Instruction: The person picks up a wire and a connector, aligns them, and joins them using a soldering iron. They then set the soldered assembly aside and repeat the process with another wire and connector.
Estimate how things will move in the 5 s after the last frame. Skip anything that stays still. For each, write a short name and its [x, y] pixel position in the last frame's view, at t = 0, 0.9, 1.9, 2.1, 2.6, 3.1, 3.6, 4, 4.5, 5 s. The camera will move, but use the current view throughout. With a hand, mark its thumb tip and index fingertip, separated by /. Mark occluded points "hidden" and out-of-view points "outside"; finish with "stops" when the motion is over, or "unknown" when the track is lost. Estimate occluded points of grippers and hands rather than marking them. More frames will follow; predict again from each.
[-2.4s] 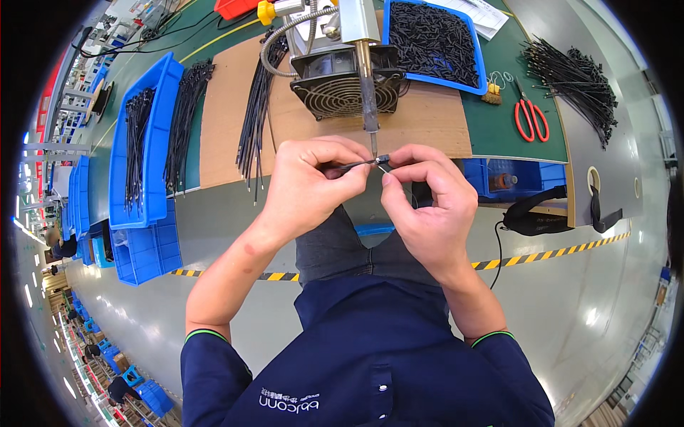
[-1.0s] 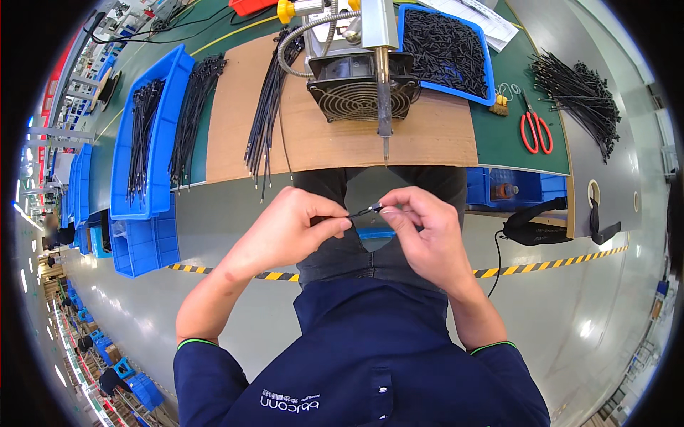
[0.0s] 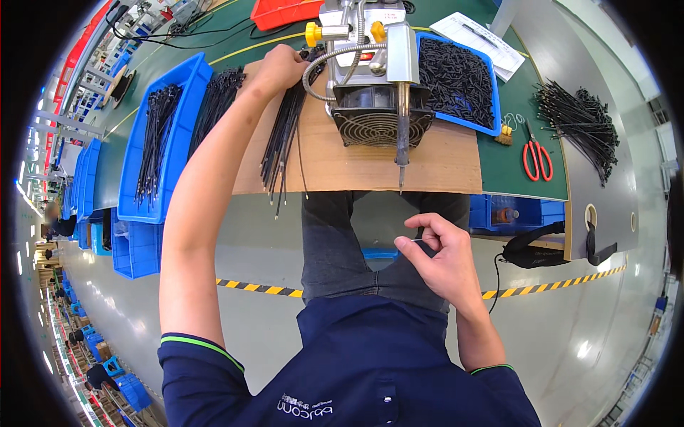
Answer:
black wire with connector: hidden [265, 154] [363, 258] [362, 258] [365, 256] [380, 254] [393, 246] [392, 244] [377, 241] [380, 231]
thin silver solder wire: [415, 240] hidden hidden hidden hidden [426, 249] [431, 241] [435, 239] [426, 225] [428, 206]
left hand: [311, 67]/[298, 66] [259, 153]/[261, 157] [383, 260]/[384, 265] [387, 263]/[387, 266] [388, 262]/[386, 263] [390, 270]/[401, 248] [390, 250]/[389, 242] [392, 251]/[389, 244] [389, 245]/[391, 244] [385, 237]/[389, 236]
right hand: [400, 244]/[410, 228] [466, 107]/[469, 107] [410, 263]/[410, 254] [410, 264]/[410, 254] [410, 263]/[411, 254] [414, 266]/[423, 232] [416, 251]/[428, 223] [417, 247]/[429, 222] [411, 240]/[425, 218] [425, 228]/[438, 197]

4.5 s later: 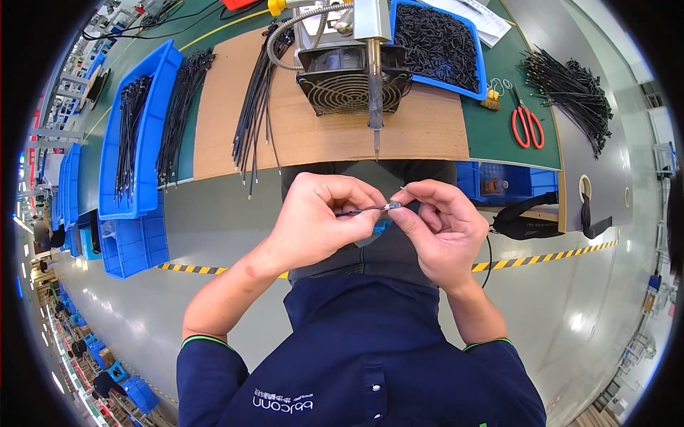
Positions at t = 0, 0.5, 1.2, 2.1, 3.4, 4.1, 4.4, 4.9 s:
black wire with connector: [355, 212] [358, 201] [354, 170] [352, 162] [352, 161] [352, 190] [353, 199] [350, 197]
thin silver solder wire: [408, 193] [410, 171] [388, 176] [386, 169] [384, 169] [409, 200] [404, 211] [404, 208]
left hand: [368, 216]/[371, 215] [364, 208]/[367, 206] [360, 177]/[362, 176] [357, 169]/[359, 168] [359, 167]/[361, 167] [356, 196]/[361, 195] [357, 205]/[362, 204] [329, 210]/[332, 207]
right hand: [393, 210]/[406, 185] [407, 196]/[421, 161] [396, 187]/[403, 183] [391, 180]/[400, 180] [389, 180]/[398, 180] [397, 198]/[403, 183] [384, 208]/[387, 192] [384, 208]/[389, 199]

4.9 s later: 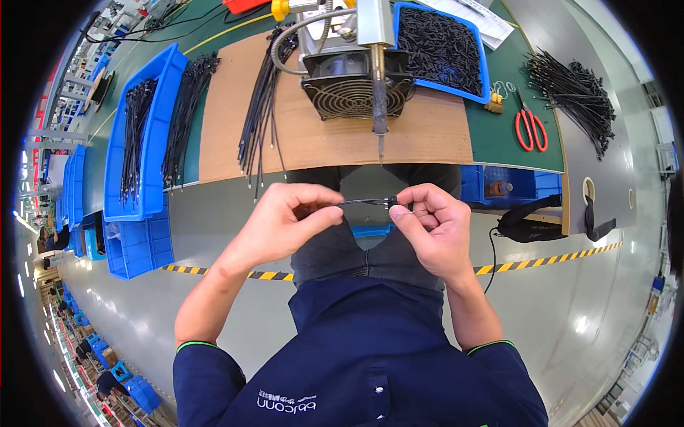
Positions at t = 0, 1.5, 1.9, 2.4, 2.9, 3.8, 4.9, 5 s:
black wire with connector: hidden hidden [207, 31] [269, 171] [348, 218] [345, 229] [350, 220] [351, 220]
thin silver solder wire: [409, 212] hidden hidden hidden [382, 236] [382, 234] hidden hidden
small black sleeve: hidden hidden hidden [468, 65] [370, 221] [367, 225] hidden hidden
left hand: [336, 215]/[339, 211] [287, 35]/[278, 37] [207, 17]/[211, 22] [263, 183]/[266, 187] [348, 229]/[350, 231] [360, 232]/[361, 233] [367, 228]/[368, 227] [368, 228]/[368, 227]
right hand: [390, 213]/[395, 204] [408, 210]/[414, 194] [452, 71]/[454, 72] [466, 65]/[467, 68] [374, 221]/[378, 217] [373, 224]/[379, 218] [387, 228]/[386, 217] [389, 227]/[386, 216]

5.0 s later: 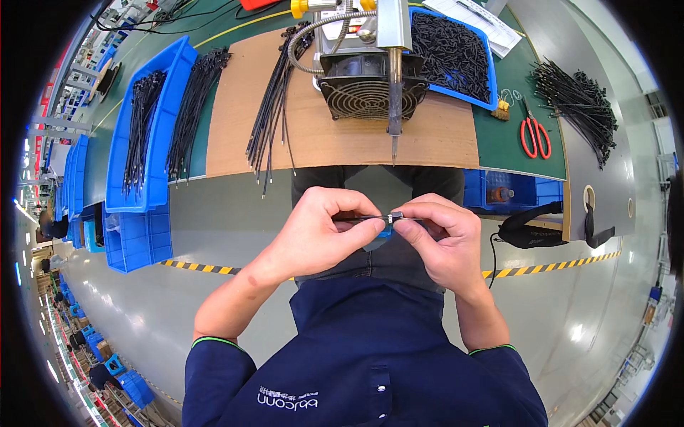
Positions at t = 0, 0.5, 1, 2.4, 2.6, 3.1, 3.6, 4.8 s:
black wire with connector: [358, 219] [363, 211] [366, 195] [368, 168] [369, 166] [369, 166] [370, 165] [374, 193]
thin silver solder wire: hidden [417, 218] [424, 201] [403, 178] [402, 176] [401, 174] [401, 173] [418, 190]
left hand: [375, 227]/[375, 226] [379, 219]/[384, 218] [376, 202]/[382, 200] [379, 176]/[381, 174] [380, 174]/[380, 172] [380, 172]/[381, 172] [381, 172]/[381, 171] [380, 202]/[386, 198]
right hand: [396, 227]/[393, 215] [395, 225]/[393, 212] [423, 207]/[420, 191] [407, 187]/[414, 186] [406, 184]/[413, 183] [406, 181]/[413, 180] [405, 181]/[412, 179] [400, 205]/[401, 193]

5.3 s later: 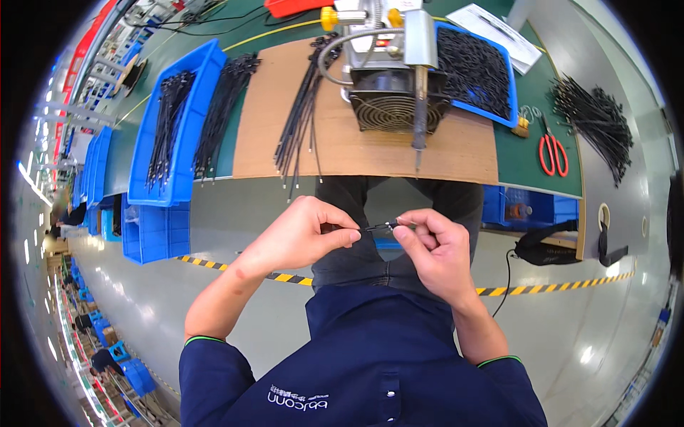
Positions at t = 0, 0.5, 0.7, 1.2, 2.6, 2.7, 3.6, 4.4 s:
black wire with connector: [366, 228] [213, 102] hidden hidden hidden hidden hidden hidden
black wire with connector: hidden hidden hidden hidden [245, 46] [245, 42] [295, 181] [381, 225]
left hand: [349, 232]/[349, 233] [228, 74]/[220, 74] [279, 63]/[274, 63] [314, 49]/[305, 51] [253, 41]/[258, 43] [247, 37]/[253, 38] [297, 179]/[305, 177] [389, 228]/[389, 229]
right hand: [396, 231]/[398, 222] [389, 235]/[396, 221] [392, 236]/[399, 222] [403, 234]/[410, 222] [488, 91]/[492, 94] [488, 90]/[492, 94] [491, 88]/[495, 92] [409, 234]/[407, 224]

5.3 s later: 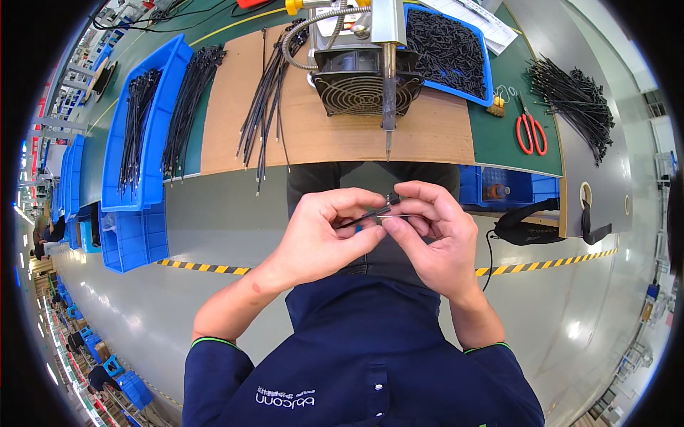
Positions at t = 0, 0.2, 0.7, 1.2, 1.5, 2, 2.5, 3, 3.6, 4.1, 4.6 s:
black wire with connector: [360, 219] [365, 223] [368, 216] [365, 214] [362, 209] [363, 204] [359, 183] [364, 172] [365, 165] stops
thin silver solder wire: [393, 216] [407, 218] [417, 213] [418, 212] [416, 211] [413, 211] [411, 185] [395, 178] [397, 171] stops
left hand: [378, 228]/[379, 218] [380, 231]/[383, 220] [384, 222]/[385, 221] [384, 219]/[382, 218] [378, 215]/[381, 214] [375, 209]/[381, 205] [370, 186]/[374, 184] [374, 175]/[379, 170] [372, 171]/[377, 166] stops
right hand: [390, 221]/[400, 189] [401, 231]/[406, 192] [405, 223]/[407, 210] [401, 218]/[403, 207] [397, 218]/[399, 207] [392, 217]/[393, 204] [417, 199]/[420, 190] [399, 190]/[407, 189] [401, 183]/[408, 182] [399, 181]/[408, 180] [398, 177]/[405, 176]

